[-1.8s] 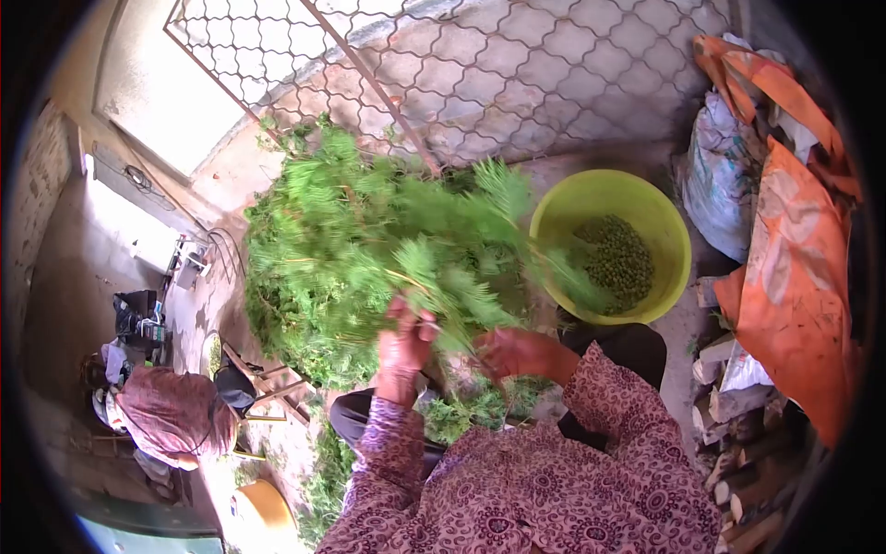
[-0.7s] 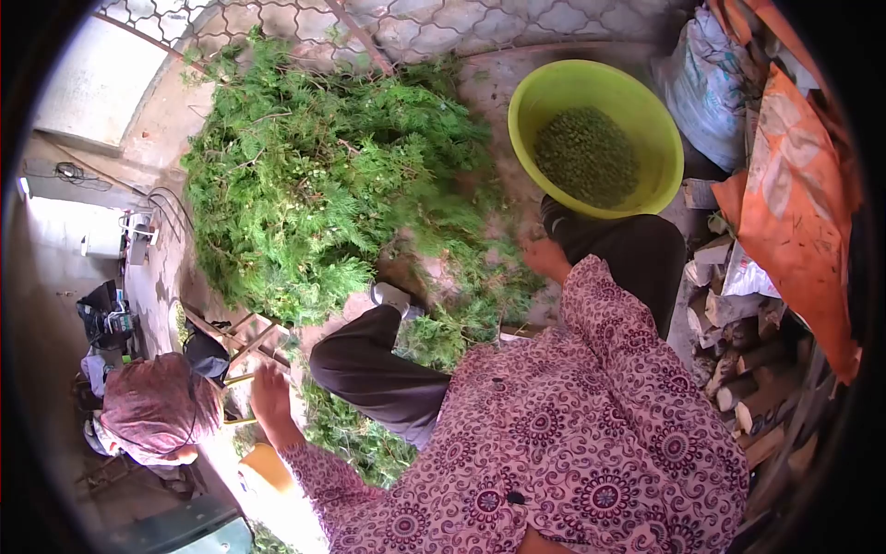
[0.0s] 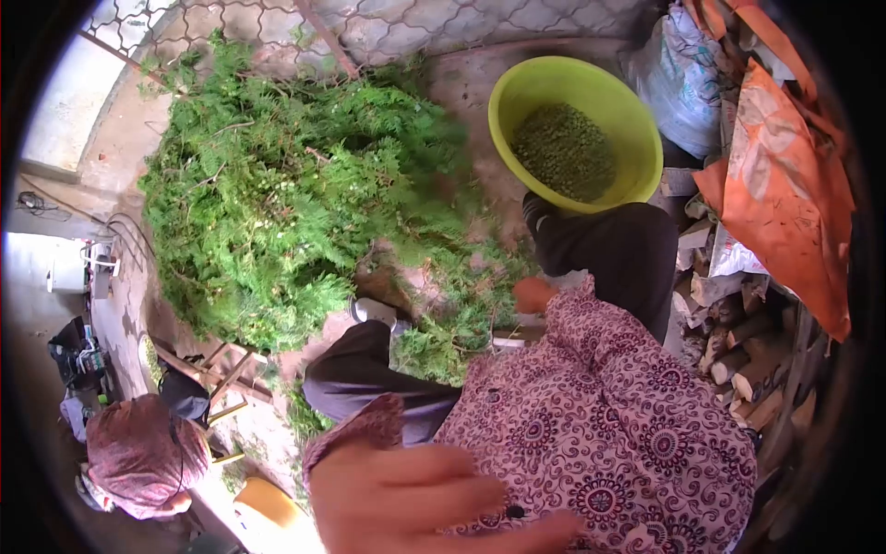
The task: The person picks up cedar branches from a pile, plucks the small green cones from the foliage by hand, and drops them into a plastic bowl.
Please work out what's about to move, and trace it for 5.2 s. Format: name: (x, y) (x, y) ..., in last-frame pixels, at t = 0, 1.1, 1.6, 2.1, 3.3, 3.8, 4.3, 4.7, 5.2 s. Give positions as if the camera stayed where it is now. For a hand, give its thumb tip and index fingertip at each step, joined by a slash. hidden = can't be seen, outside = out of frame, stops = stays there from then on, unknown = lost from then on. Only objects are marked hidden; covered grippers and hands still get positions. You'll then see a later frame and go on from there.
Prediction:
cedar branch with pale green cones: hidden hidden hidden hidden (368, 195) (356, 192) (334, 179) (333, 158) (342, 139)
left hand: (519, 527)/(546, 507) (384, 265)/(379, 239) (384, 268)/(375, 243) (368, 250)/(361, 226) (325, 250)/(312, 236) (337, 235)/(314, 208) (361, 202)/(365, 195) (288, 186)/(303, 176) (301, 175)/(316, 163)
right hand: (520, 304)/(524, 299) (486, 215)/(491, 212) (452, 209)/(452, 201) (469, 196)/(468, 198) (390, 190)/(393, 193) (374, 169)/(377, 172) (353, 156)/(356, 165) (374, 176)/(372, 171) (358, 205)/(359, 193)

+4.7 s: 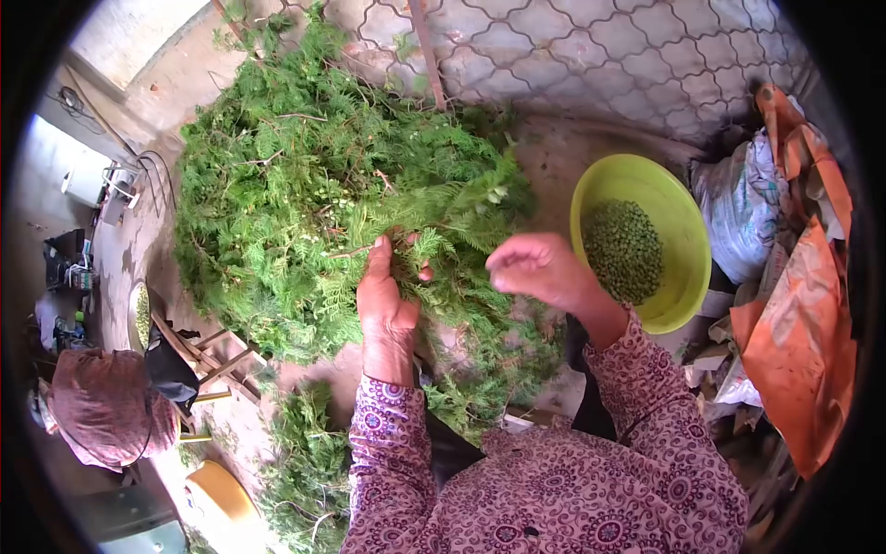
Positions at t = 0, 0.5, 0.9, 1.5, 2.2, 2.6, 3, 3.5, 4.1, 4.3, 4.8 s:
cedar branch with pale green cones: (440, 226) (454, 207) (459, 207) (467, 215) (424, 195) (441, 209) (448, 219) (456, 217) (421, 186) (438, 215) (460, 249)
left hand: (381, 239)/(398, 231) (399, 230)/(417, 221) (402, 231)/(421, 221) (408, 234)/(429, 229) (349, 239)/(373, 232) (367, 237)/(386, 232) (378, 235)/(400, 233) (384, 233)/(403, 227) (341, 233)/(354, 224) (361, 227)/(379, 218) (427, 254)/(422, 247)
right hand: (495, 277)/(490, 268) (461, 295)/(463, 279) (456, 295)/(457, 281) (459, 293)/(460, 288) (484, 300)/(468, 294) (446, 297)/(434, 283) (450, 298)/(442, 290) (450, 301)/(454, 306) (512, 284)/(506, 282) (604, 195)/(601, 191) (530, 271)/(517, 248)

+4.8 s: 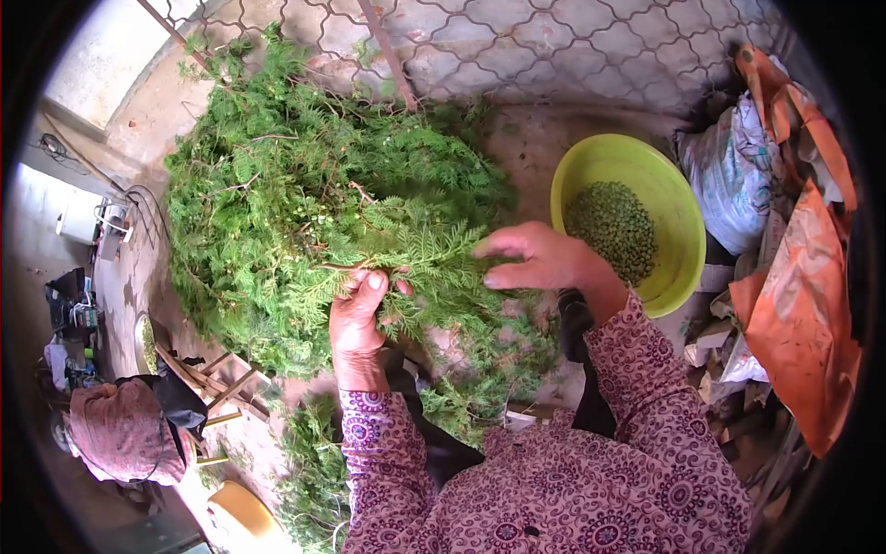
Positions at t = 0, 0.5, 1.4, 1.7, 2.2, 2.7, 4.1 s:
cedar branch with pale green cones: (415, 266) (418, 277) (465, 291) (457, 272) (448, 259) (445, 266) (434, 266)
left hand: (380, 277)/(378, 268) (362, 257)/(374, 254) (466, 303)/(464, 286) (453, 291)/(448, 290) (451, 281)/(453, 284) (452, 294)/(455, 289) (447, 293)/(445, 275)
right hand: (492, 279)/(481, 254) (468, 319)/(472, 308) (486, 278)/(483, 278) (476, 259)/(475, 246) (455, 281)/(468, 255) (452, 287)/(459, 271) (458, 283)/(463, 273)

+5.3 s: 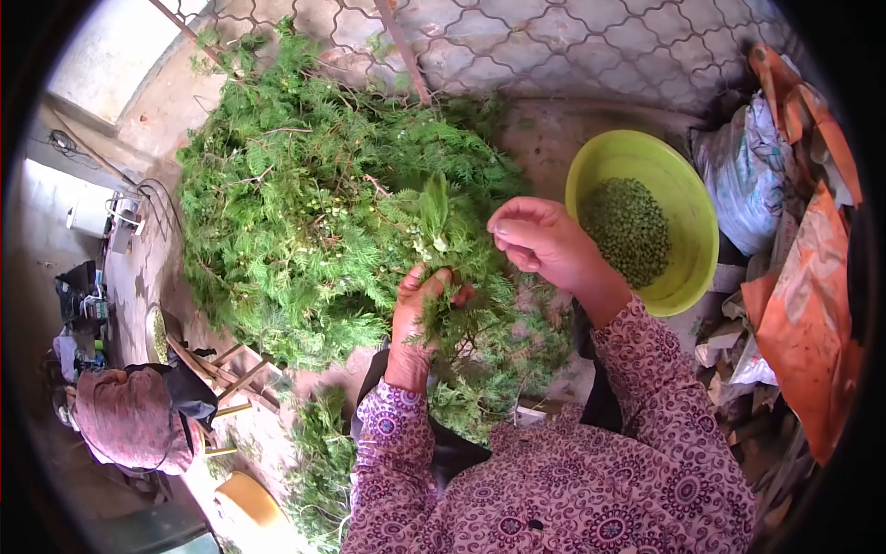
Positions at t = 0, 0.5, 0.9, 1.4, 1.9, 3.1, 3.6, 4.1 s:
cedar branch with pale green cones: (446, 260) (458, 264) (452, 262) (452, 263) (459, 258) (486, 258) (476, 258) (477, 265)
left hand: (441, 273)/(441, 269) (459, 279)/(459, 264) (442, 277)/(440, 268) (442, 273)/(447, 265) (456, 272)/(459, 270) (483, 270)/(488, 269) (477, 273)/(480, 278) (485, 276)/(484, 288)
right hand: (499, 234)/(494, 234) (481, 271)/(475, 265) (507, 232)/(506, 224) (483, 277)/(471, 268) (489, 267)/(481, 259) (508, 271)/(503, 254) (516, 230)/(515, 220) (485, 261)/(494, 249)

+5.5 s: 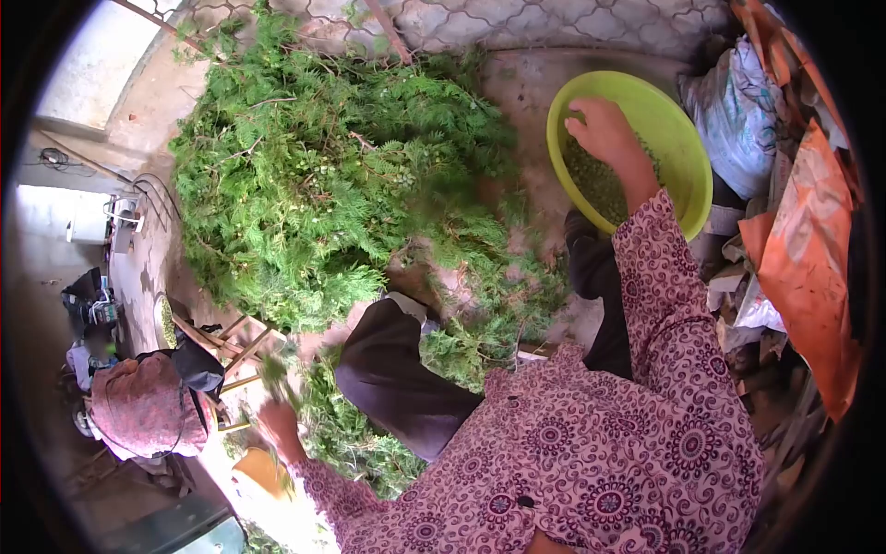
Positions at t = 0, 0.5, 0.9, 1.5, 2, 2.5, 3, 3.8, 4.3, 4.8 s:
tiny cedar sprig with cone: hidden hidden hidden hidden (418, 263) (463, 276) (458, 282) hidden hidden hidden
left hand: (282, 403)/(279, 408) (333, 333)/(312, 317) (409, 301)/(402, 285) (405, 309)/(398, 285) (410, 279)/(402, 248) (457, 277)/(463, 272) (449, 281)/(451, 284) (458, 285)/(454, 272) (408, 238)/(414, 238) (385, 216)/(397, 218)
right hand: (571, 121)/(576, 107) (513, 209)/(514, 202) (443, 281)/(437, 277) (417, 270)/(416, 268) (432, 261)/(423, 254) (465, 284)/(463, 264) (476, 270)/(477, 266) (522, 221)/(519, 212) (560, 230)/(566, 220) (556, 269)/(561, 263)

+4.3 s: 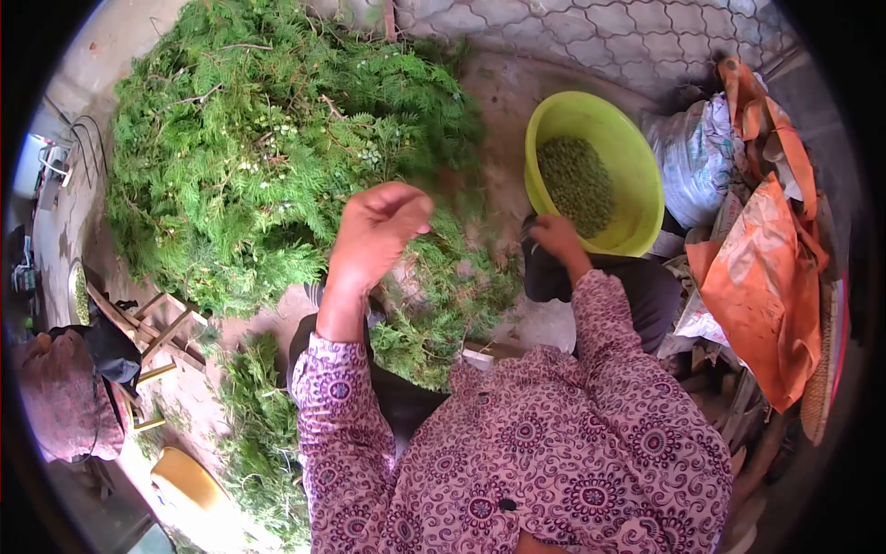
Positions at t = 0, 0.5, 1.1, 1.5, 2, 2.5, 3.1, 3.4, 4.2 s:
left hand: (428, 206)/(432, 208) (402, 178)/(412, 182) (413, 182)/(420, 185) (405, 186)/(412, 187) (428, 199)/(429, 205) (402, 210)/(405, 213) (398, 208)/(401, 210) (456, 220)/(452, 215) (484, 242)/(485, 249)
right hand: (533, 230)/(538, 222) (508, 270)/(512, 265) (480, 231)/(484, 229) (465, 237)/(472, 234) (499, 226)/(492, 238) (465, 294)/(462, 284) (452, 267)/(452, 263) (471, 268)/(456, 253) (503, 223)/(499, 208)

